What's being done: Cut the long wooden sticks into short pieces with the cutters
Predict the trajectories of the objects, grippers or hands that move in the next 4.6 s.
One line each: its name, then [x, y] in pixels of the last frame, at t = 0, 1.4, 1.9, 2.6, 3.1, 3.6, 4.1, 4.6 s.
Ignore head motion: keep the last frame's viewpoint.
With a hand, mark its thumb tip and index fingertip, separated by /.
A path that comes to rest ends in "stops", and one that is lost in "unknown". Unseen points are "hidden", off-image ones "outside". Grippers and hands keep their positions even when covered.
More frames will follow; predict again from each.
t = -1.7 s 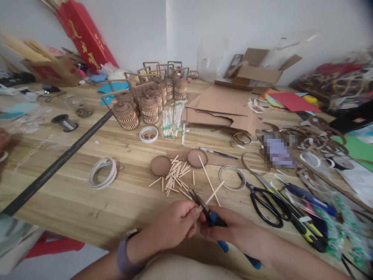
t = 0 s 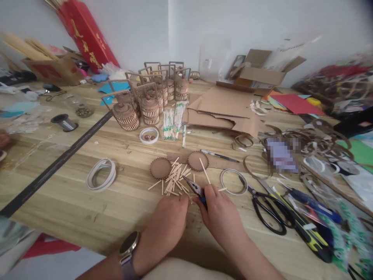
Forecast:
blue-handled cutting pliers: [201, 194] [201, 200] [206, 215] [220, 221] [210, 217] [210, 217] [207, 218] [207, 217]
wooden stick: [201, 194] hidden [195, 188] [199, 196] [201, 201] stops
left hand: [182, 203]/[186, 208] [201, 193]/[200, 202] [197, 193]/[197, 203] [200, 201]/[201, 213] [204, 210]/[206, 228] [201, 209]/[201, 226] [197, 206]/[195, 225] [197, 208]/[193, 225]
right hand: [198, 195]/[202, 199] [193, 207]/[190, 184] [195, 212]/[195, 215] [226, 246]/[215, 234] [217, 241]/[204, 234] [210, 234]/[205, 231] [211, 240]/[200, 230] [204, 233]/[201, 229]

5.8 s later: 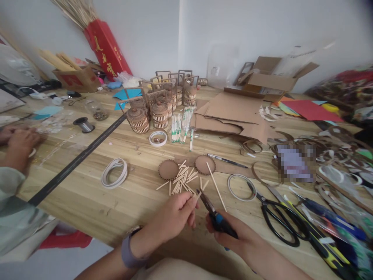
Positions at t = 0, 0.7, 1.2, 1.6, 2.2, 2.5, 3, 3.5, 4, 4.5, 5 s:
blue-handled cutting pliers: [217, 219] [208, 197] [222, 189] [216, 195] [215, 200] [218, 185] [225, 173] [217, 190] [211, 197] [230, 224] [225, 223]
wooden stick: [200, 194] [199, 200] [200, 202] [201, 204] [199, 206] hidden hidden hidden hidden hidden hidden
long wooden stick: [216, 186] [216, 186] [216, 186] [216, 186] [216, 186] [216, 184] [216, 181] [197, 167] [200, 168] [203, 178] [214, 189]
left hand: [197, 196]/[197, 211] [191, 202]/[197, 207] [197, 190]/[195, 203] [210, 198]/[206, 207] [208, 199]/[202, 208] [196, 191]/[196, 197] [207, 195]/[207, 201] [206, 185]/[203, 194] [208, 188]/[206, 197] [204, 199]/[204, 207] [211, 212]/[211, 222]
right hand: [211, 231]/[210, 230] [211, 200]/[208, 201] [212, 194]/[215, 198] [207, 199]/[207, 194] [212, 199]/[207, 194] [219, 189]/[219, 188] [215, 174]/[217, 181] [201, 197]/[206, 184] [201, 205]/[202, 191] [230, 241]/[224, 233] [230, 244]/[219, 239]

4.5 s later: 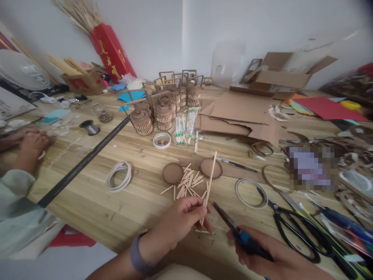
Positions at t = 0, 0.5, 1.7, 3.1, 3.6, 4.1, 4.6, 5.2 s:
blue-handled cutting pliers: [240, 236] [234, 234] [232, 236] [231, 228] [227, 205] [228, 206] [221, 203] [224, 212]
long wooden stick: [210, 187] [223, 198] [231, 206] [231, 196] [236, 199] [238, 203] [239, 203] [230, 209]
left hand: [211, 207]/[211, 214] [218, 222]/[219, 233] [223, 232]/[221, 250] [217, 211]/[214, 226] [206, 210]/[210, 214] [201, 208]/[206, 212] [196, 209]/[202, 213] [222, 209]/[215, 225]
right hand: [240, 254]/[233, 245] [241, 259]/[227, 252] [232, 254]/[222, 248] [232, 248]/[222, 242] [223, 204]/[221, 201] [220, 203]/[224, 206] [215, 203]/[221, 205] [222, 218]/[211, 202]

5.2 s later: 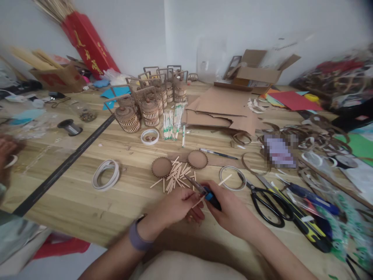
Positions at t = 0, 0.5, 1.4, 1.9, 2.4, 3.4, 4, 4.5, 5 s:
blue-handled cutting pliers: [209, 196] [211, 193] [224, 214] [218, 219] [216, 219] [214, 216] [231, 203] [210, 193] [205, 189]
long wooden stick: [212, 192] [193, 178] [201, 186] [210, 198] [211, 199] [211, 197] [202, 182] [203, 191] [203, 195]
left hand: [206, 193]/[201, 209] [199, 186]/[198, 198] [206, 197]/[203, 208] [213, 214]/[208, 227] [214, 214]/[210, 227] [208, 207]/[205, 221] [193, 193]/[190, 206] [187, 195]/[194, 197] [184, 195]/[190, 196]
right hand: [207, 201]/[197, 189] [201, 197]/[197, 180] [221, 228]/[217, 225] [222, 241]/[216, 233] [224, 242]/[215, 234] [219, 237]/[212, 230] [225, 203]/[220, 201] [207, 192]/[209, 194] [206, 191]/[206, 190]

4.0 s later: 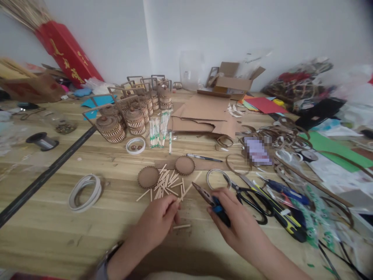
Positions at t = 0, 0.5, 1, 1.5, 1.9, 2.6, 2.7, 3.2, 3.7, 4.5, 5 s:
blue-handled cutting pliers: [216, 207] [197, 198] [193, 195] [192, 193] [199, 204] [195, 201] [191, 204] [204, 207] [208, 218] [202, 216] [202, 218]
long wooden stick: [188, 189] [191, 198] [190, 202] [190, 207] [190, 213] [185, 202] [184, 200] [181, 192] [189, 204] [194, 205] [194, 205]
left hand: [180, 201]/[178, 216] [175, 204]/[182, 205] [172, 204]/[179, 204] [175, 201]/[179, 209] [193, 197]/[187, 207] [189, 193]/[186, 201] [190, 194]/[185, 199] [188, 192]/[186, 201] [195, 206]/[192, 216] [199, 211]/[193, 226] [197, 212]/[192, 224]
right hand: [210, 208]/[206, 206] [194, 198]/[196, 200] [194, 197]/[194, 196] [193, 195]/[193, 196] [197, 209]/[186, 199] [188, 205]/[184, 180] [186, 208]/[184, 181] [192, 216]/[192, 206] [199, 224]/[203, 230] [204, 237]/[199, 233] [203, 234]/[196, 231]

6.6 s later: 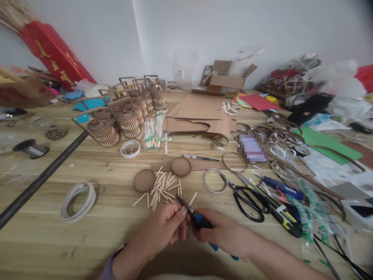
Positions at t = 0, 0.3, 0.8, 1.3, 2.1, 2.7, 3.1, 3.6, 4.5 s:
blue-handled cutting pliers: [198, 219] [199, 220] [194, 214] [194, 219] [196, 206] [188, 199] [196, 205] [192, 199] [188, 216]
long wooden stick: [189, 207] [190, 208] [186, 201] [187, 203] [185, 209] [184, 211] [183, 212] [182, 212] hidden
left hand: [191, 207]/[189, 224] [192, 209]/[189, 225] [189, 207]/[186, 219] [190, 208]/[185, 225] [181, 212]/[180, 226] [176, 205]/[179, 210] [182, 195]/[179, 207] [189, 204]/[188, 216] [153, 188]/[154, 201]
right hand: [201, 239]/[194, 233] [200, 237]/[192, 232] [197, 233]/[188, 227] [197, 238]/[189, 230] [193, 207]/[189, 203] [189, 200]/[189, 201] [190, 206]/[190, 211] [188, 208]/[184, 197] [192, 224]/[185, 213]

